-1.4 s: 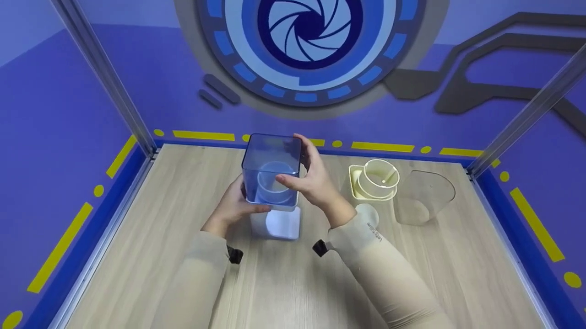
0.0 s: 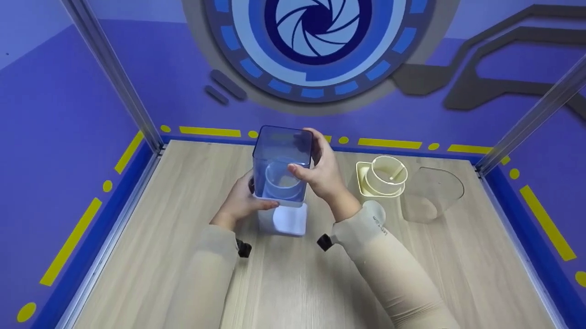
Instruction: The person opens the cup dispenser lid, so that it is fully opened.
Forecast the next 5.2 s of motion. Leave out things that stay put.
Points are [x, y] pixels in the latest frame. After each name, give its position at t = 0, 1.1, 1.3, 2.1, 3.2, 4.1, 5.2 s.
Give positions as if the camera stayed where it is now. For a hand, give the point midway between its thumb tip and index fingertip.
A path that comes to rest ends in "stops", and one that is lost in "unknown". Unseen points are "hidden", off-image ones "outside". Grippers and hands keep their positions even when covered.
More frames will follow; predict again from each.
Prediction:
transparent blue square dispenser lid: [282, 162] [295, 151] [306, 149] [338, 162] [343, 224] [334, 244] [339, 246]
right hand: [299, 150] [314, 142] [325, 140] [357, 155] [361, 222] [350, 242] [355, 246]

